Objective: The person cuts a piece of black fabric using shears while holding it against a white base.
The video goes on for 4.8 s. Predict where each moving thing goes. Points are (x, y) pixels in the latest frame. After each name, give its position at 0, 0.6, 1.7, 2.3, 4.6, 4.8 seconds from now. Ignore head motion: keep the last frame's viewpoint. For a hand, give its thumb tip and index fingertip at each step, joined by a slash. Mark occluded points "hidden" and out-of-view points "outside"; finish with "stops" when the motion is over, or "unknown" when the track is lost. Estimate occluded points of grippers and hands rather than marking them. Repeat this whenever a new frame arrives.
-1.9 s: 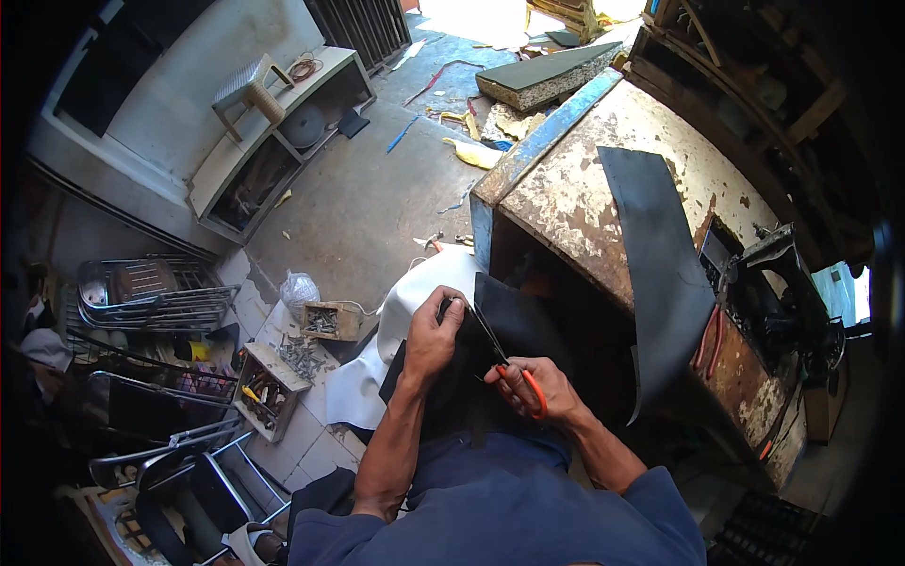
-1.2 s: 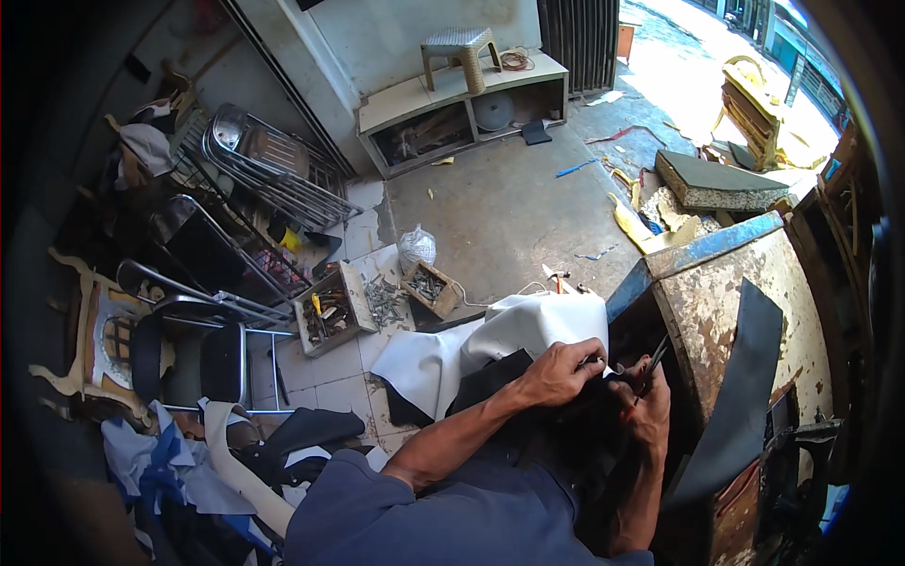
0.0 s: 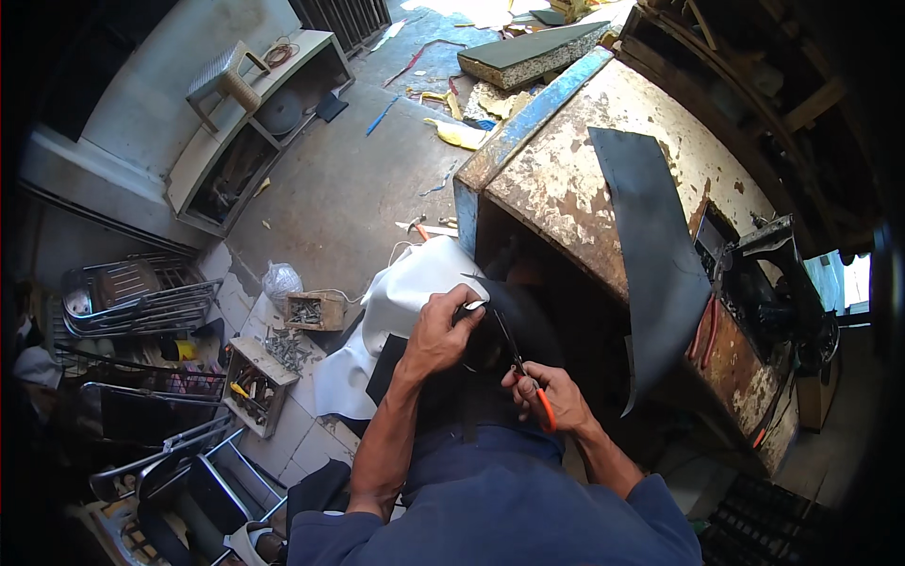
orange-handled shears: (520, 371) (506, 354) (531, 288) (540, 341) (515, 360) (507, 358)
black fabric piece: (502, 337) (494, 334) (460, 342) (479, 347) (494, 331) (495, 324)
left hand: (479, 314)/(474, 306) (476, 318)/(469, 314) (459, 296)/(451, 291) (468, 304)/(463, 302) (461, 285)/(461, 292) (456, 283)/(457, 291)
right hand: (514, 377)/(506, 386) (503, 357)/(492, 372) (524, 313)/(547, 288) (533, 369)/(556, 348) (502, 376)/(507, 359) (497, 371)/(492, 372)

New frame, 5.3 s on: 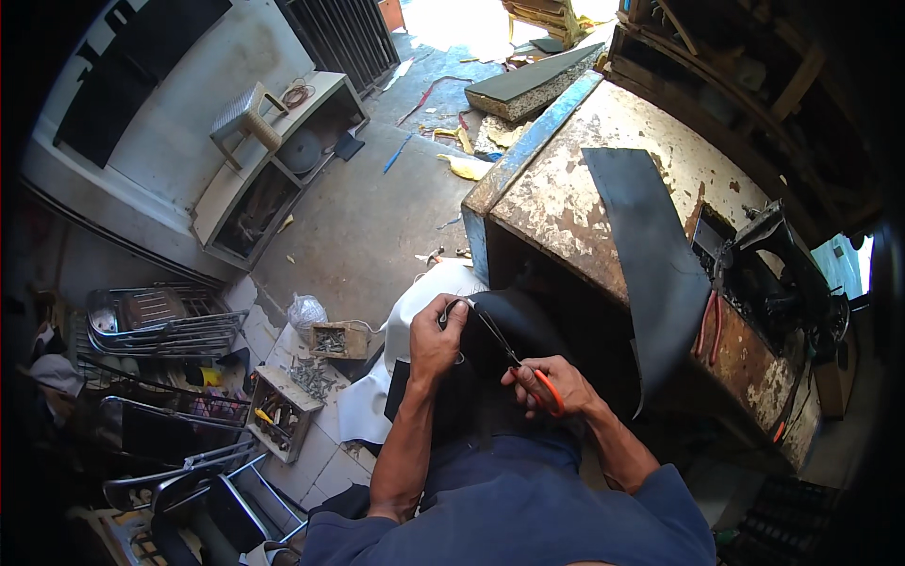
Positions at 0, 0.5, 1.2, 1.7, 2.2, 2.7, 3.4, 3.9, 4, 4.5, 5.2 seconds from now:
orange-handled shears: (516, 362) (490, 327) (519, 295) (574, 292) (555, 342) (517, 367) (519, 359) (508, 330) (505, 337) (523, 294) (508, 359)
black fabric piece: (502, 340) (496, 342) (484, 348) (516, 346) (515, 340) (516, 342) (514, 327) (506, 322) (506, 318) (492, 341) (506, 329)
left hand: (464, 302)/(466, 310) (456, 310)/(456, 312) (446, 315)/(449, 320) (491, 332)/(489, 319) (488, 309)/(483, 312) (488, 306)/(481, 308) (482, 311)/(474, 314) (477, 321)/(475, 321) (468, 317)/(469, 317) (460, 309)/(456, 312) (464, 298)/(466, 310)
right hand: (515, 365)/(507, 386) (485, 334)/(477, 354) (491, 316)/(508, 299) (539, 307)/(553, 304) (531, 357)/(559, 328) (512, 374)/(501, 388) (517, 359)/(504, 378) (503, 337)/(497, 355) (511, 351)/(504, 363) (507, 314)/(523, 290) (501, 368)/(501, 381)

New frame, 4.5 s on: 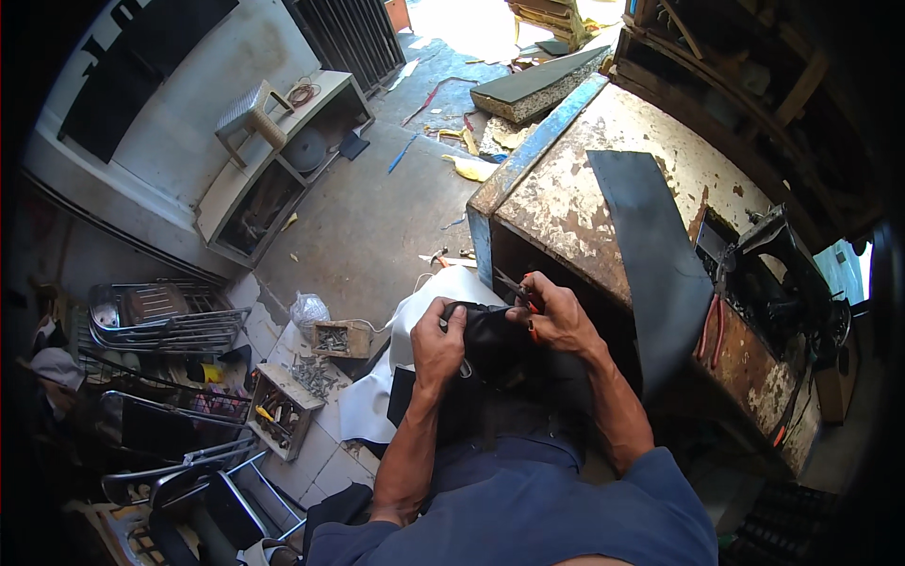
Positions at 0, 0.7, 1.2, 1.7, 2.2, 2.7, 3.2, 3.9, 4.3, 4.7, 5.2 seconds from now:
orange-handled shears: (526, 296) (511, 361) (504, 355) (516, 308) (524, 321) (503, 358) (502, 334) (476, 311) (534, 296) (540, 333) (523, 357)
black fabric piece: (495, 342) (509, 331) (508, 331) (491, 338) (480, 343) (511, 315) (516, 315) (481, 356) (500, 354) (514, 327) (523, 321)
left hand: (463, 311)/(459, 314) (468, 300)/(470, 312) (464, 303)/(466, 315) (470, 314)/(472, 322) (432, 296)/(445, 305) (436, 295)/(445, 304) (446, 304)/(454, 317) (442, 309)/(445, 316) (487, 327)/(485, 306) (479, 318)/(477, 314) (480, 317)/(475, 313)
right hand: (510, 316)/(526, 293) (504, 370)/(503, 383) (499, 358)/(494, 378) (490, 317)/(503, 293) (505, 341)/(527, 316) (496, 360)/(501, 386) (501, 335)/(499, 363) (469, 329)/(472, 297) (505, 309)/(519, 299) (525, 347)/(542, 326) (510, 358)/(520, 382)

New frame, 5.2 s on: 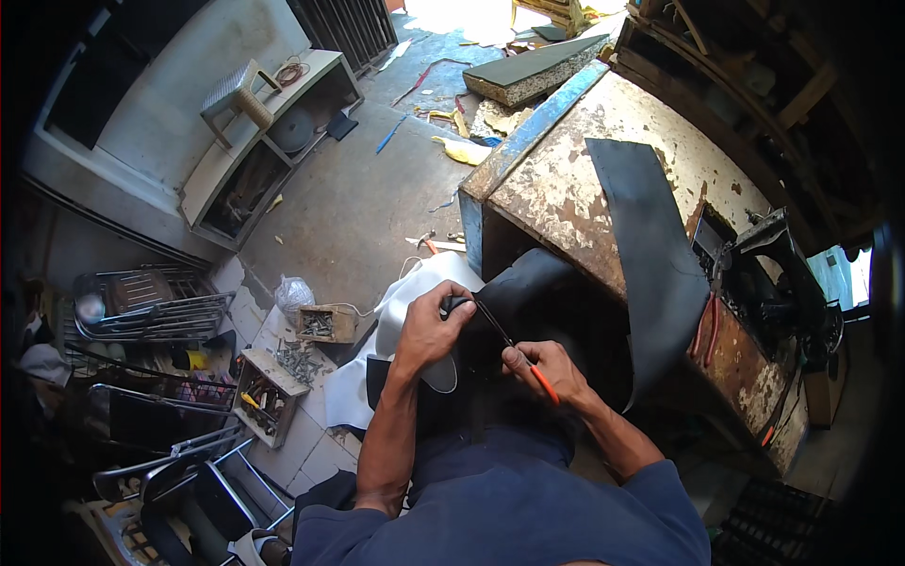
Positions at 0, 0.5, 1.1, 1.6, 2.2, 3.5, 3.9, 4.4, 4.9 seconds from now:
orange-handled shears: (515, 348) (516, 349) (503, 338) (501, 329) (507, 326) (517, 290) (519, 359) (515, 351) (526, 320)
black fabric piece: (516, 311) (516, 310) (509, 305) (507, 298) (502, 294) (488, 343) (506, 318) (510, 318) (493, 350)
left hand: (471, 306)/(465, 301) (471, 306)/(465, 302) (465, 309)/(457, 303) (452, 298)/(448, 294) (451, 301)/(447, 299) (470, 310)/(467, 307) (471, 311)/(467, 310) (469, 314)/(471, 306) (485, 333)/(484, 322)
right hand: (502, 350)/(511, 374) (506, 346)/(512, 378) (494, 337)/(507, 371) (496, 328)/(509, 367) (502, 329)/(520, 362) (499, 310)/(515, 296) (516, 367)/(512, 373) (515, 349)/(513, 382) (498, 327)/(510, 322)

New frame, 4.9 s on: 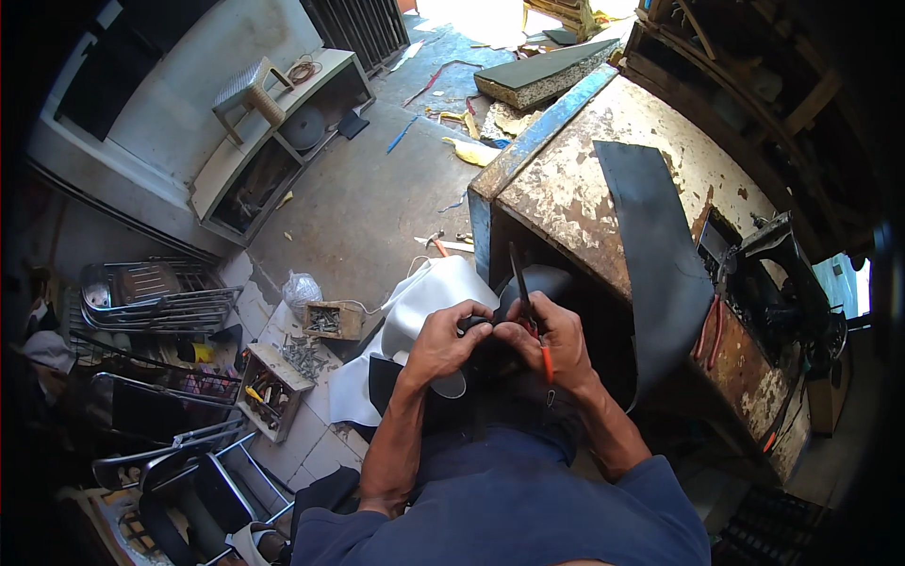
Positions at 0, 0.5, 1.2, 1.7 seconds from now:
orange-handled shears: (530, 317) (539, 301) (525, 357) (520, 356)
black fabric piece: (498, 347) (500, 344) (517, 332) (518, 334)
left hand: (490, 330)/(489, 320) (486, 308)/(486, 308) (484, 314)/(481, 306) (484, 317)/(479, 307)
right hand: (502, 323)/(515, 319) (513, 311)/(530, 301) (525, 355)/(519, 390) (517, 352)/(515, 388)

